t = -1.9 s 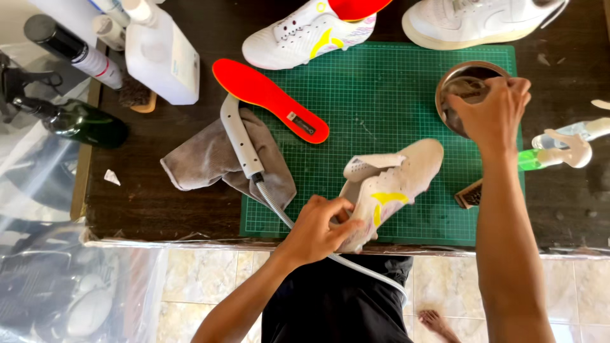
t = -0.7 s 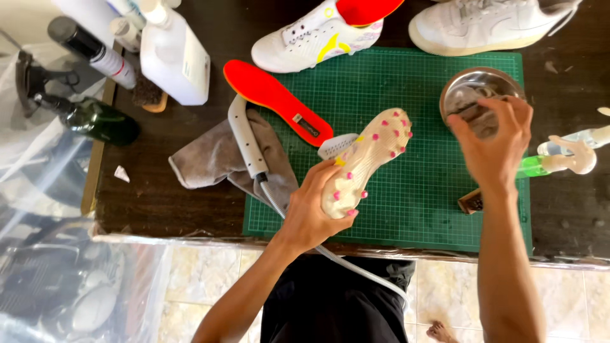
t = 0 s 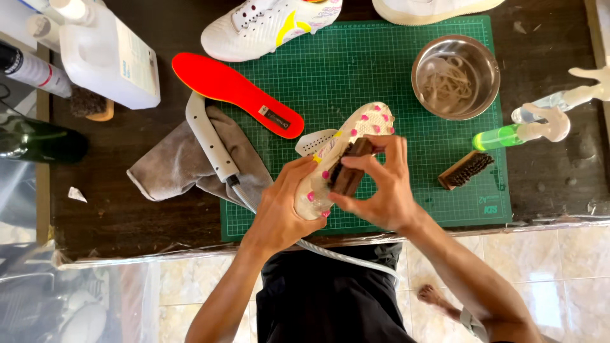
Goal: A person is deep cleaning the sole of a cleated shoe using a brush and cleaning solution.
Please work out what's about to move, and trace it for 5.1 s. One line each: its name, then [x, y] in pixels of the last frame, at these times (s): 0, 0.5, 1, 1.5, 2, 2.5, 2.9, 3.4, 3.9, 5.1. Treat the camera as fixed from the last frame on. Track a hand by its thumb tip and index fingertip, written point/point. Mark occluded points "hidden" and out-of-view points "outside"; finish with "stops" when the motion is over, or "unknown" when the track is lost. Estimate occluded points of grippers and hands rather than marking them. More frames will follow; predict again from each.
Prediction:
white cleated shoe with pink studs and yellow logo: [338, 157] [328, 143] [313, 124] [319, 120] [327, 119] [331, 122] [327, 123] [327, 121] [324, 129] [325, 131]
dark wooden scrub brush: [352, 167] [355, 141] [340, 130] [347, 98] [374, 104] [376, 104] [350, 130] [365, 116] [343, 136] [362, 103]
red insole: [237, 91] [233, 88] [228, 71] stops
left hand: [325, 218]/[315, 167] [310, 193]/[305, 137] [304, 155]/[304, 106] [298, 162]/[304, 112] [301, 168]/[306, 120] [303, 167]/[306, 118] [302, 170]/[308, 122] [300, 173]/[308, 124] [307, 171]/[311, 127] [308, 173]/[307, 129]
right hand: [336, 182]/[354, 155] [331, 167]/[353, 131] [322, 156]/[353, 102] [325, 140]/[344, 99] [351, 126]/[378, 109] [352, 120]/[382, 107] [330, 157]/[358, 125] [341, 148]/[368, 123] [336, 167]/[357, 113] [346, 122]/[361, 91]

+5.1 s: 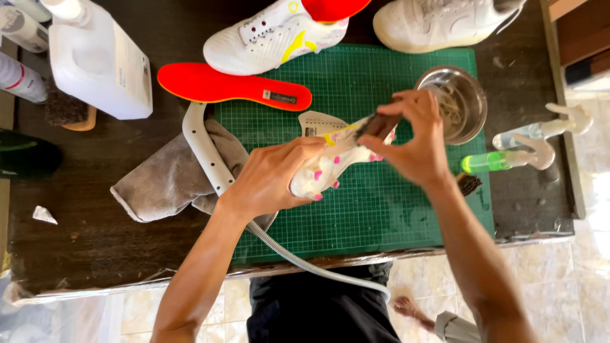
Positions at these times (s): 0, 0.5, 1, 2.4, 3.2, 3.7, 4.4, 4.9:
dark wooden scrub brush: [377, 127] [375, 135] [372, 144] [350, 167] [359, 156] [388, 136] [346, 164] [388, 131]
left hand: [320, 194]/[324, 151] [318, 192]/[325, 150] [316, 192]/[322, 146] [323, 194]/[327, 145] [321, 194]/[324, 145] [322, 193]/[325, 146] [318, 190]/[318, 142] [314, 189]/[316, 140]
right hand: [360, 144]/[377, 115] [360, 143]/[378, 115] [360, 154]/[389, 137] [335, 189]/[364, 157] [355, 158]/[378, 140] [366, 146]/[393, 132] [341, 167]/[364, 145] [363, 140]/[388, 130]

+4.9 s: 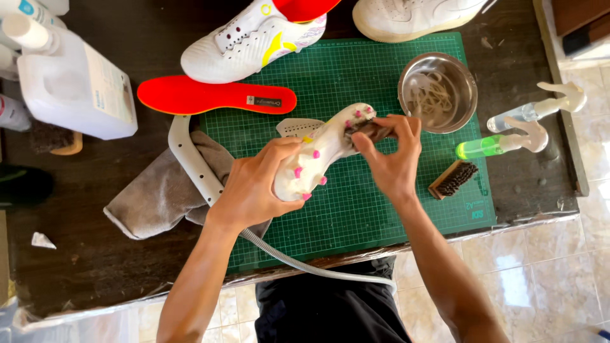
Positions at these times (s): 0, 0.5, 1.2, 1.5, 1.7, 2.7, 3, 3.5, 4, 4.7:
dark wooden scrub brush: [370, 131] [344, 146] [347, 156] [370, 133] [356, 150] [340, 156] [361, 137] [364, 136] [367, 131] [355, 134]
left hand: [302, 198]/[297, 150] [305, 200]/[299, 156] [310, 201]/[311, 169] [309, 201]/[310, 165] [307, 202]/[309, 168] [305, 207]/[301, 159] [305, 204]/[299, 154] [306, 198]/[291, 145] [309, 192]/[289, 141] [307, 203]/[297, 152]
right hand: [346, 143]/[370, 130] [326, 175]/[347, 146] [334, 164]/[356, 144] [339, 150]/[360, 136] [334, 163]/[354, 148] [329, 179]/[351, 150] [335, 170]/[355, 144] [333, 177]/[358, 144] [339, 162]/[363, 132] [335, 164]/[352, 134]

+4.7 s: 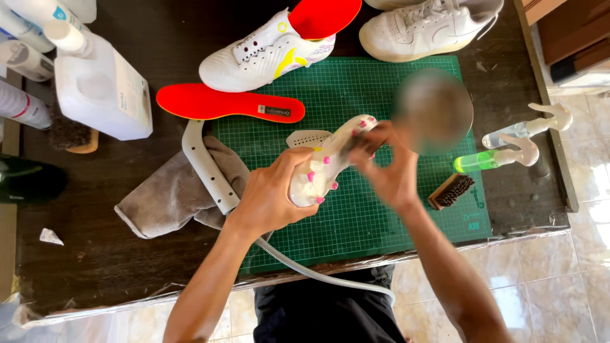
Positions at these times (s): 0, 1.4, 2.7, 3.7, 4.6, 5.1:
dark wooden scrub brush: [365, 144] [351, 159] [371, 158] [370, 160] [374, 163] [373, 163]
left hand: [316, 206]/[311, 157] [308, 194]/[320, 151] [309, 199]/[324, 157] stops
right hand: [345, 171]/[361, 143] [343, 169]/[366, 151] [348, 172]/[375, 165] [349, 171]/[376, 164] [362, 165]/[384, 160] [360, 167]/[382, 161]

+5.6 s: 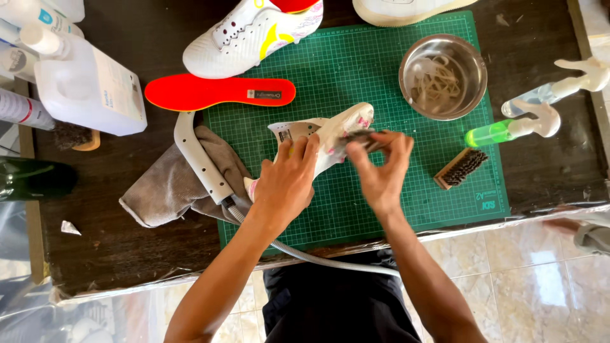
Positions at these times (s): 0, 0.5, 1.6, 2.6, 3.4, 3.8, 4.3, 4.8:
white cleated shoe with pink studs and yellow logo: [322, 149] [322, 149] [330, 146] [345, 129] [347, 158] [321, 137] [325, 140] [318, 138]
dark wooden scrub brush: [363, 142] [363, 141] [359, 150] [391, 143] [374, 144] [343, 155] [347, 147] [349, 135]
left hand: [302, 183]/[313, 139] [301, 184]/[313, 140] [306, 185]/[316, 138] [336, 188]/[324, 152] [359, 116]/[371, 108] [314, 103]/[345, 107] [312, 101]/[345, 101] [299, 106]/[335, 104]
right hand: [348, 147]/[375, 139] [349, 148]/[375, 142] [331, 180]/[356, 159] [383, 172]/[405, 140] [332, 198]/[377, 151] [313, 208]/[344, 162] [315, 201]/[346, 160] [312, 198]/[344, 155]

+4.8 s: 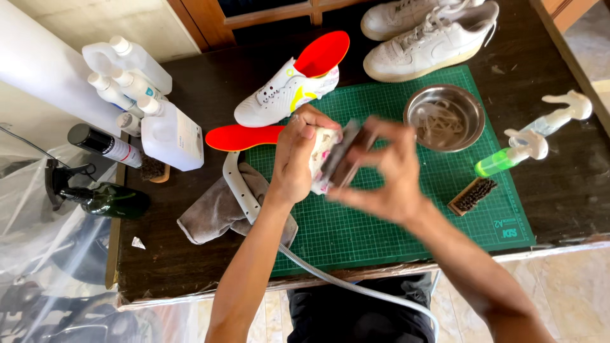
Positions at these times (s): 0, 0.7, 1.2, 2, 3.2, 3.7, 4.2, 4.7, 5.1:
white cleated shoe with pink studs and yellow logo: [322, 152] [317, 160] [315, 159] [320, 168] [318, 163] [320, 162] [316, 158] stops
dark wooden scrub brush: [349, 154] [331, 181] [333, 184] [356, 146] [347, 155] [345, 163] [338, 170] stops
left hand: [307, 129]/[335, 131] [303, 127]/[332, 128] [301, 133]/[332, 133] [304, 140]/[331, 139] [294, 138]/[321, 136] [302, 139]/[326, 137] [300, 137]/[326, 135] stops
right hand: [323, 205]/[345, 168] [318, 216]/[336, 181] [317, 217]/[337, 180] [336, 175]/[371, 146] [334, 180]/[364, 148] [331, 185]/[362, 150] [322, 200]/[351, 163] [321, 202]/[347, 165] [322, 197]/[350, 159]

